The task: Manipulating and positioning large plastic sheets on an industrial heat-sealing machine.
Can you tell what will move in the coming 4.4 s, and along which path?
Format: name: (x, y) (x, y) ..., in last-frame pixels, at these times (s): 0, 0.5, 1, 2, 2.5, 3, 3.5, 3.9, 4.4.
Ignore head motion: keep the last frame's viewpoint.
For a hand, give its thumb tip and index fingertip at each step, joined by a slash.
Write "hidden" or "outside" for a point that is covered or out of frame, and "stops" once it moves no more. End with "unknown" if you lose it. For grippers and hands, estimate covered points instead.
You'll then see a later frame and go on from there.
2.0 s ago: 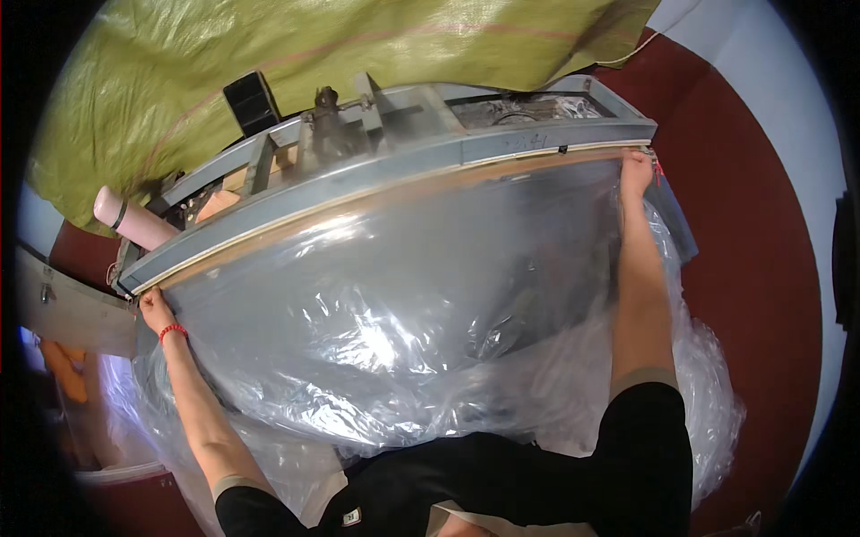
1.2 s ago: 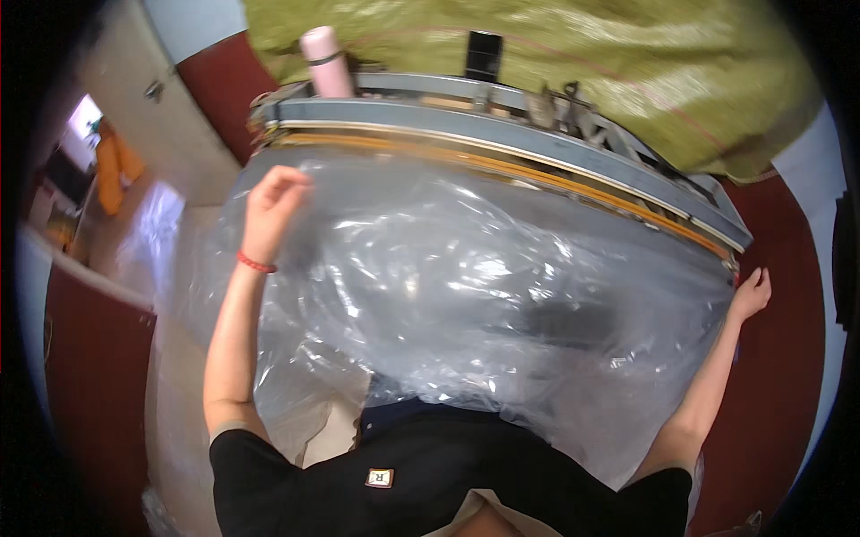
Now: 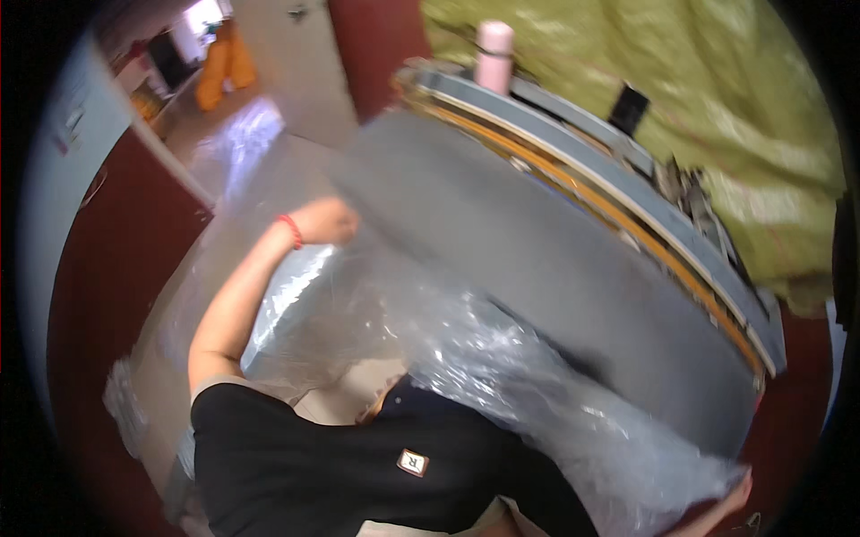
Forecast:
large clear plastic sheet: (464, 349) (559, 412) (523, 358) (584, 404) (613, 391) (569, 341) (551, 337) (540, 334) (548, 337)
left hand: (342, 246)/(345, 252) (449, 350)/(461, 352) (486, 278)/(502, 240) (656, 385)/(659, 376) (656, 434)/(667, 433) (426, 274)/(462, 230) (369, 247)/(373, 251) (350, 292)/(351, 300) (509, 214)/(514, 184)
right hand: (750, 459)/(749, 458) (755, 422)/(750, 423) (733, 403)/(730, 410) stops

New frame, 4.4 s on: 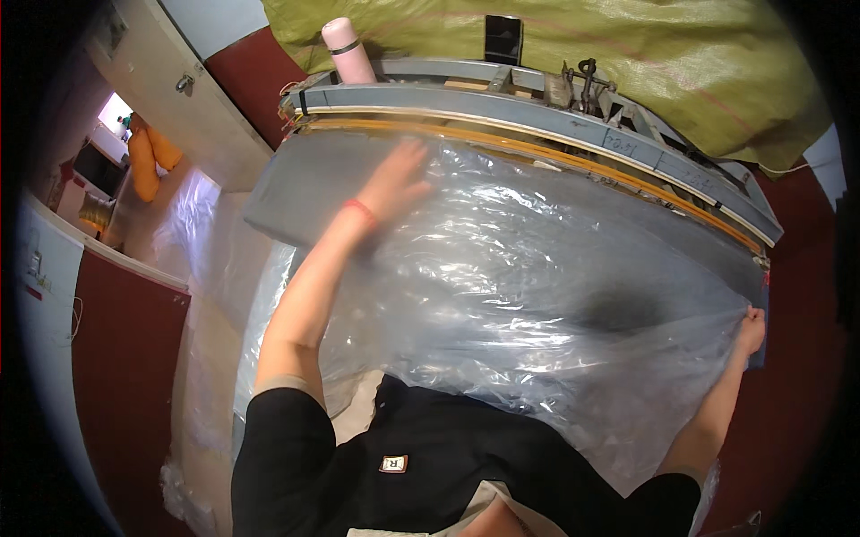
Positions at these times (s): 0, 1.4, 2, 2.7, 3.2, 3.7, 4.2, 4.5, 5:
large clear plastic sheet: (511, 295) (539, 276) (545, 279) (526, 318) (470, 295) (461, 303) (550, 343) (550, 350) (590, 362)
left hand: (420, 191)/(417, 160) (347, 123)/(346, 131) (345, 130)/(347, 131) (285, 183)/(275, 168) (288, 192)/(296, 187) (314, 221)/(314, 217) (342, 224)/(342, 219) (249, 234)/(253, 234) (243, 229)/(249, 224)
right hand: (752, 307)/(753, 316) (738, 238)/(737, 245) (766, 264)/(766, 263) (733, 397)/(736, 394) (706, 271)/(722, 254) (671, 279)/(681, 278) (640, 280)/(645, 259) (612, 284)/(621, 265) (696, 363)/(707, 362)

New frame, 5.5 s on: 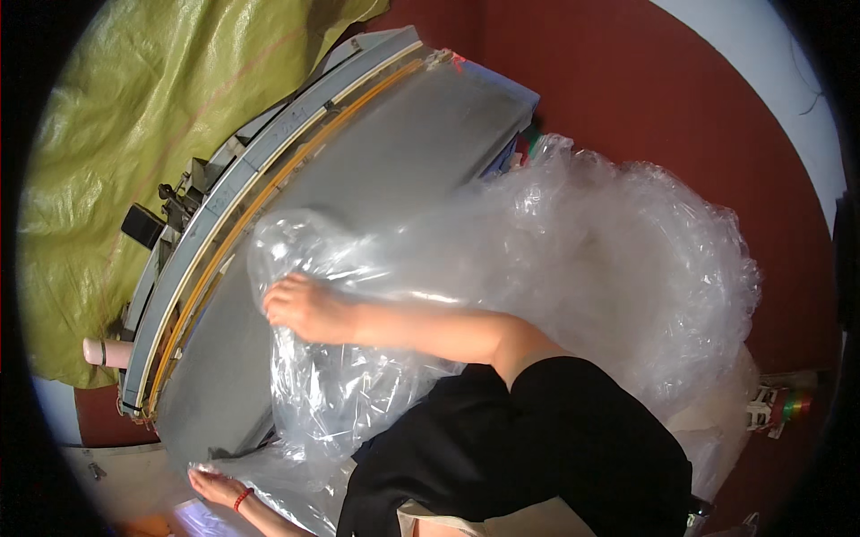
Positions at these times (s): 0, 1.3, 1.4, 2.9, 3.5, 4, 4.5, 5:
large clear plastic sheet: (417, 289) (413, 290) (411, 283) (283, 426) (285, 428) (283, 421) (288, 419) (271, 423)
left hand: (190, 473)/(191, 468) (179, 387)/(183, 388) (176, 384)/(180, 385) (241, 461)/(210, 448) (284, 405)/(266, 391) (253, 423)/(224, 420) (230, 425)/(216, 427) (176, 436)/(188, 437)
right hand: (277, 322)/(279, 318) (492, 119)/(491, 121) (485, 106)/(484, 109) (198, 397)/(197, 397) (226, 398)/(211, 395) (191, 383)/(214, 389) (195, 373)/(216, 375) (185, 368)/(187, 351)

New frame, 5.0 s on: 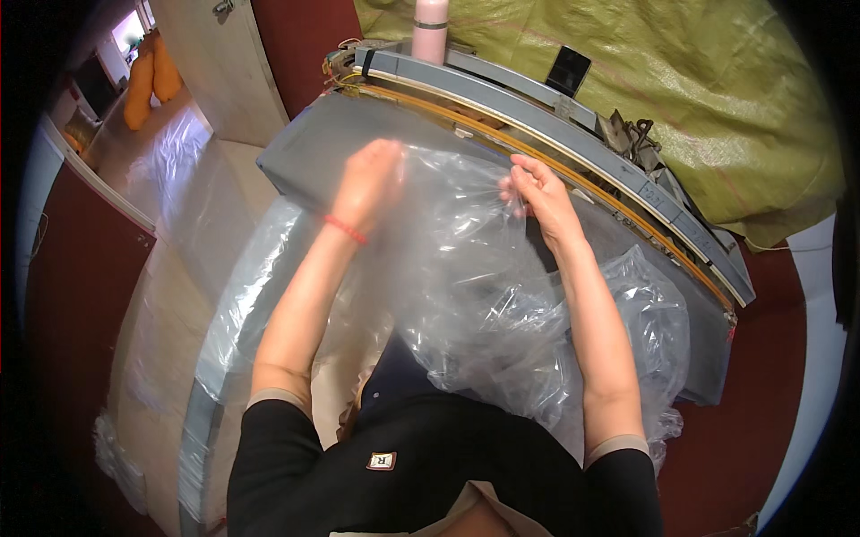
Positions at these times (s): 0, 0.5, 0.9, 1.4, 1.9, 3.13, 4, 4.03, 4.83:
large clear plastic sheet: (470, 289) (476, 280) (482, 284) (478, 273) (458, 304) (475, 246) (465, 261) (454, 257) (340, 269)
left hand: (399, 146)/(402, 164) (384, 133)/(402, 128) (466, 197)/(473, 196) (428, 154)/(428, 150) (414, 254)/(423, 245) (333, 108)/(318, 88) (342, 99)/(330, 87) (332, 94)/(322, 82) (153, 262)/(154, 261)
right hand: (511, 173)/(512, 166) (522, 166)/(516, 152) (529, 193)/(507, 181) (521, 185)/(520, 107) (532, 161)/(527, 159) (727, 354)/(723, 364) (722, 342)/(725, 351) (723, 343)/(728, 351) (680, 205)/(681, 202)

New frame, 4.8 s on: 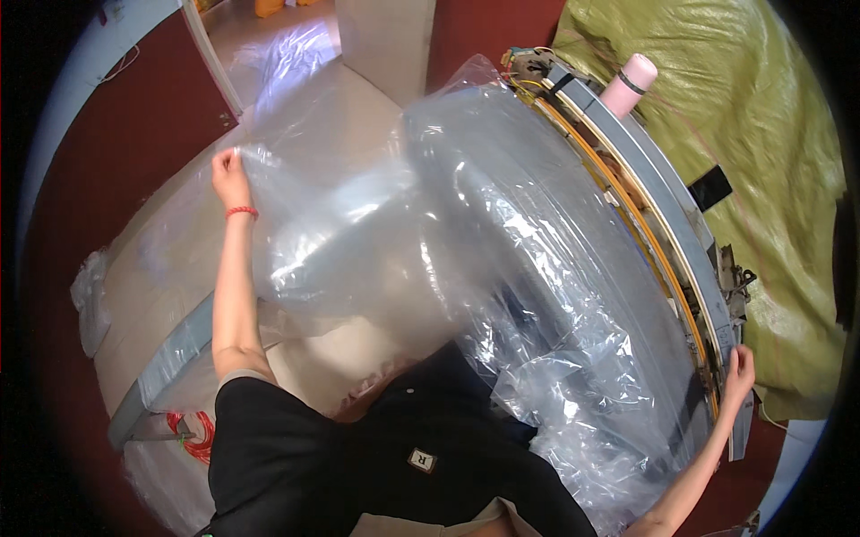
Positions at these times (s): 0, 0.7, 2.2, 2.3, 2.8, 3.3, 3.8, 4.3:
large clear plastic sheet: (464, 275) (440, 308) (481, 309) (481, 314) (466, 306) (534, 233) (473, 265) (492, 292)
left hand: (240, 154)/(240, 153) (377, 202)/(381, 202) (501, 245)/(517, 211) (516, 251)/(526, 234) (357, 31)/(362, 29) (80, 98)/(84, 97) (152, 240)/(145, 231) (515, 238)/(509, 225)
right hand: (734, 352)/(736, 350) (487, 236)/(482, 239) (542, 188)/(543, 189) (534, 192)/(544, 191) (507, 333)/(496, 319) (823, 193)/(821, 183) (658, 242)/(660, 239) (580, 244)/(592, 225)

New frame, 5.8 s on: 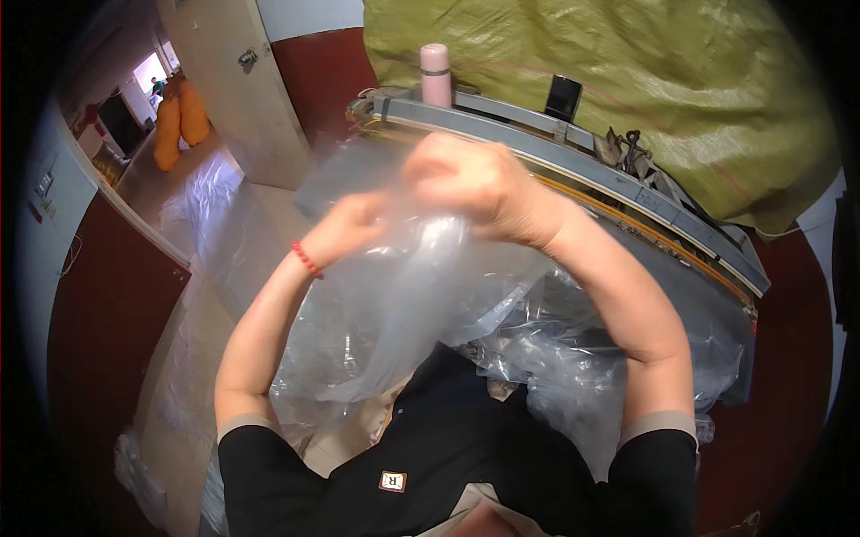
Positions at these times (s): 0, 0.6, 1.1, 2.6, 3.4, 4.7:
large clear plastic sheet: (423, 295) (477, 281) (449, 306) (560, 306) (621, 344) (646, 374)
left hand: (386, 221)/(394, 191) (203, 273)/(205, 273) (299, 240)/(304, 231) (532, 220)/(539, 220) (550, 280)/(559, 272) (519, 299)/(522, 294)
right hand: (444, 199)/(444, 198) (703, 302)/(707, 301) (470, 318)/(467, 295) (626, 223)/(622, 227) (684, 257)/(684, 264) (734, 357)/(736, 363)

